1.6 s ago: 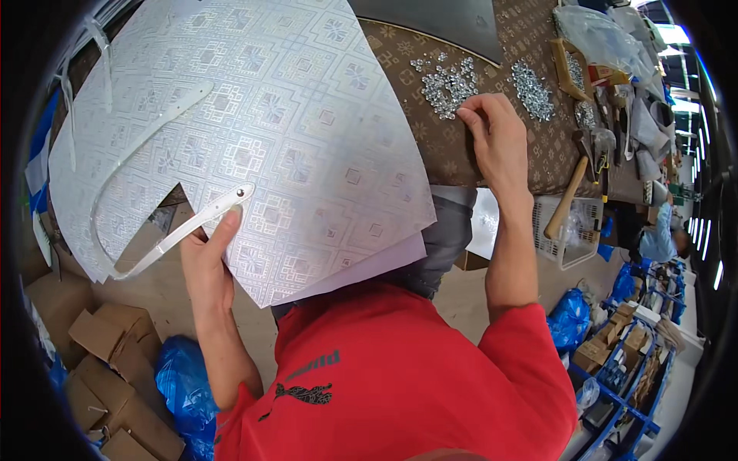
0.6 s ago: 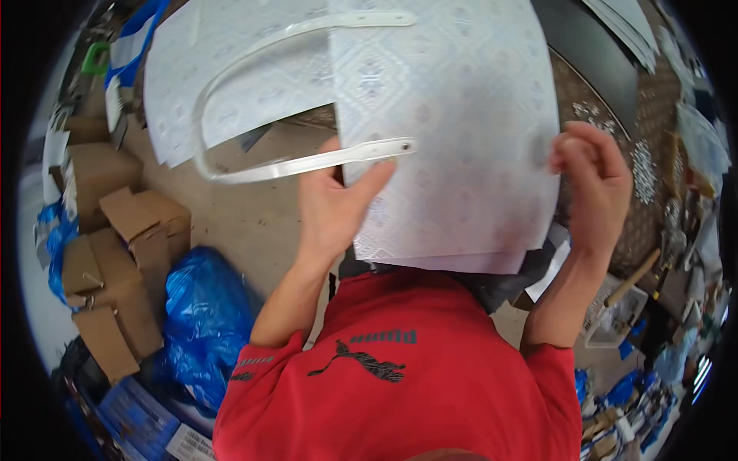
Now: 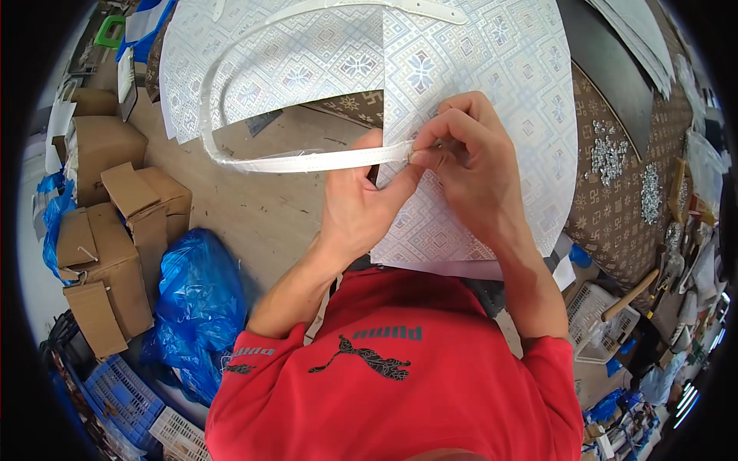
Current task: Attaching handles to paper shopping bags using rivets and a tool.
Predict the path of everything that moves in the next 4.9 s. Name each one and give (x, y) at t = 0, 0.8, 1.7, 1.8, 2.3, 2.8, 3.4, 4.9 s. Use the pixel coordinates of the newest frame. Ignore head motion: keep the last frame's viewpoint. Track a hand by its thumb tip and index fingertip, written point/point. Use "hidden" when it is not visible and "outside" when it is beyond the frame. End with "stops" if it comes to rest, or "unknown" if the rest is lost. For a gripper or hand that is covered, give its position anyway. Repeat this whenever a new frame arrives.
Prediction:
white patterned bag panel with handle: (476, 121) (468, 125) (392, 54) (393, 52) (407, 264) (500, 304) (519, 284) (514, 278)
left hand: (423, 167)/(417, 144) (377, 149)/(379, 134) outside outside (310, 131)/(300, 86) (491, 275)/(493, 271) (486, 261)/(512, 255) (496, 242)/(511, 248)
right hand: (425, 158)/(425, 143) (451, 148)/(434, 131) (649, 206)/(649, 206) (654, 213)/(652, 211) (676, 244)/(680, 230) (496, 277)/(493, 272) (572, 219)/(570, 209) (658, 219)/(656, 203)

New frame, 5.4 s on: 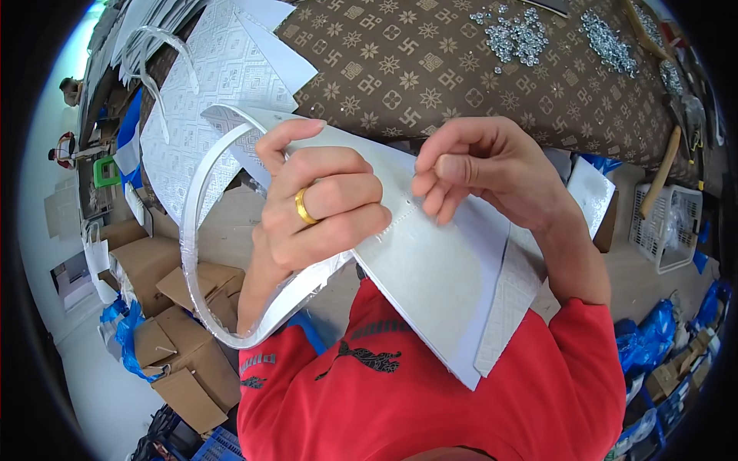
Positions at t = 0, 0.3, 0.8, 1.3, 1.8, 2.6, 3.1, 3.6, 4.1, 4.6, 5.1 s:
white patterned bag panel with handle: (427, 248) (433, 254) (429, 258) (426, 281) (206, 120) (388, 121) (357, 123) (358, 107) (381, 96) (387, 94) (329, 59)
right hand: (440, 155)/(435, 163) (426, 200)/(424, 197) (407, 242)/(412, 226) (491, 89)/(495, 82) (524, 77)/(524, 70) (336, 119)/(326, 113) (455, 34)/(450, 24) outside (312, 142)/(301, 132) (320, 118)/(307, 101) outside

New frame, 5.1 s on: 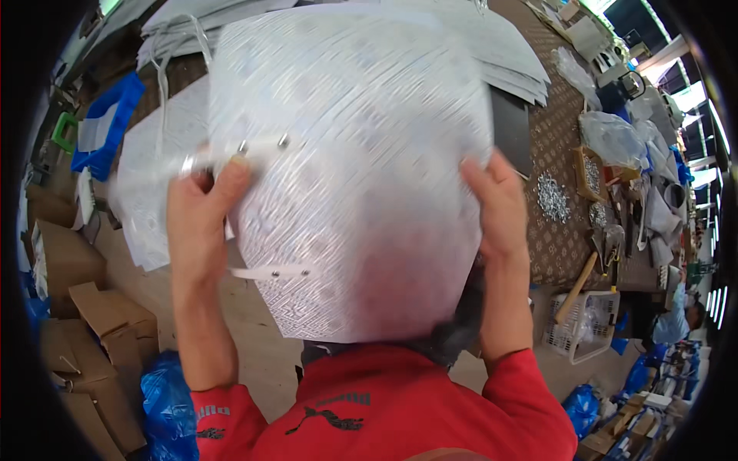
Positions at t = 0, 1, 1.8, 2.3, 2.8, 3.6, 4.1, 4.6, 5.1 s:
white patterned bag panel with handle: (352, 173) (467, 88) stops
white patterned bag panel with handle: (161, 167) (206, 155) (328, 337) (392, 292) (392, 303) (414, 344) (410, 321) (420, 326) (410, 334)
left hand: (251, 161)/(244, 145) (139, 157)/(135, 127) (219, 290)/(216, 280) (365, 282)/(374, 281) (357, 284)/(368, 277) (316, 258)/(314, 242) (362, 287)/(375, 282) (380, 294)/(395, 286) (377, 298)/(396, 287)
right hand: (472, 165)/(460, 141) (510, 203)/(516, 193) (568, 205)/(566, 202) (475, 236)/(464, 232) (380, 272)/(380, 263) (554, 224)/(557, 219) (538, 215)/(534, 213) (409, 276)/(409, 275) (409, 279)/(409, 276)

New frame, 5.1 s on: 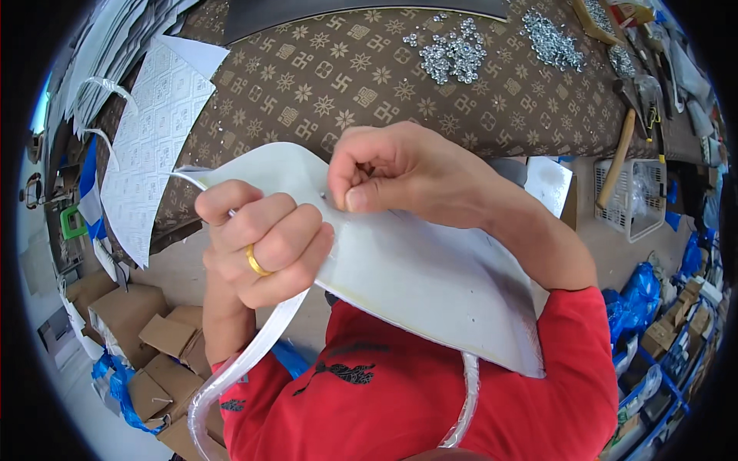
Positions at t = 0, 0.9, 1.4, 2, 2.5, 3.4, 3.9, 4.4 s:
white patterned bag panel with handle: (398, 265) (395, 285) (283, 314) (281, 147) (271, 172) (314, 136) (286, 153) (269, 153)
left hand: (318, 245)/(322, 230) (310, 270)/(315, 278) (136, 255)/(137, 249) (240, 212)/(228, 191) (257, 216)/(240, 206) (248, 204)/(236, 182) (266, 206)/(250, 195) (266, 205)/(253, 206)
right hand: (347, 208)/(348, 204) (345, 232)/(340, 213) (469, 69)/(471, 57) (443, 39)/(425, 26) (277, 196)/(265, 186) (480, 67)/(483, 54) (323, 132)/(319, 124) (268, 195)/(252, 194)

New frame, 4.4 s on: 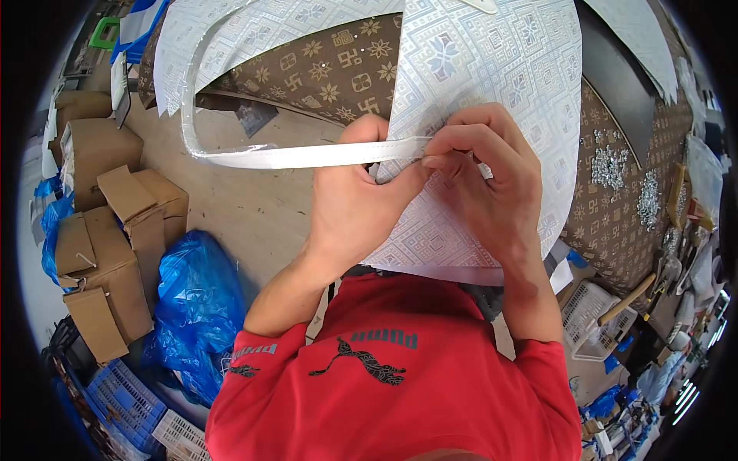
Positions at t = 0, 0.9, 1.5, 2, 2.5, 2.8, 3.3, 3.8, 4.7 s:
white patterned bag panel with handle: (484, 127) (358, 40) (394, 55) (474, 319) (482, 322) (510, 295) (504, 279) (514, 319) (525, 61)
left hand: (429, 162)/(408, 150) (239, 31)/(207, 24) outside (446, 287)/(420, 270) (469, 297)/(469, 279) (474, 242)/(500, 221) (479, 218)/(488, 217) (493, 267)/(512, 277) (336, 35)/outside
right hand: (441, 156)/(441, 146) (637, 220)/(640, 221) (664, 227)/(661, 220) (474, 279)/(472, 272) (455, 275)/(459, 223) (626, 200)/(627, 193) (643, 219)/(644, 219) (530, 273)/(526, 262) (615, 195)/(619, 193)

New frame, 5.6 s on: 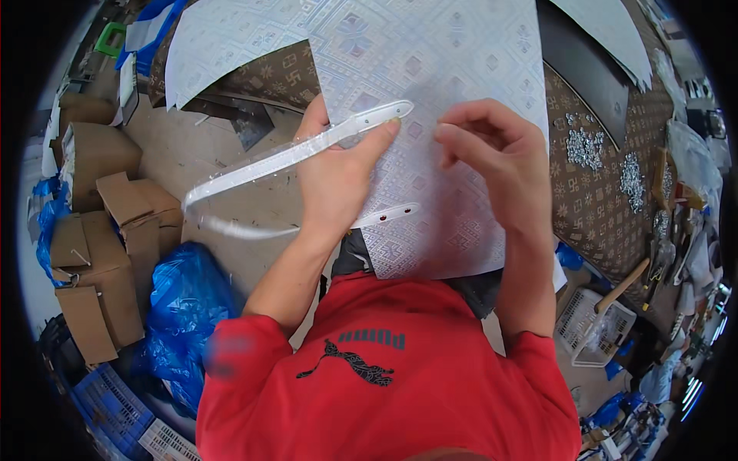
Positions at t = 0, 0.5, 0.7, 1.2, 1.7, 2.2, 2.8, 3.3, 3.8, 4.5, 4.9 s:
white patterned bag panel with handle: (438, 121) (459, 128) (450, 129) (424, 136) (431, 136) (448, 126) (452, 125) (444, 103) (449, 14) outside outside
left hand: (395, 125)/(368, 97) (416, 139)/(396, 110) (409, 147)/(385, 118) (367, 129)/(361, 105) (385, 130)/(374, 102) (394, 137)/(379, 124) (395, 145)/(378, 143) (393, 116)/(371, 88) outside outside (226, 13)/outside
right hand: (447, 139)/(445, 127) (434, 133)/(440, 120) (427, 129)/(447, 117) (567, 129)/(570, 124) (553, 103)/(549, 96) (395, 139)/(393, 126) (394, 148)/(393, 126) (409, 97)/(432, 88) (589, 114)/(602, 115) (617, 189)/(618, 194) (637, 219)/(635, 216)

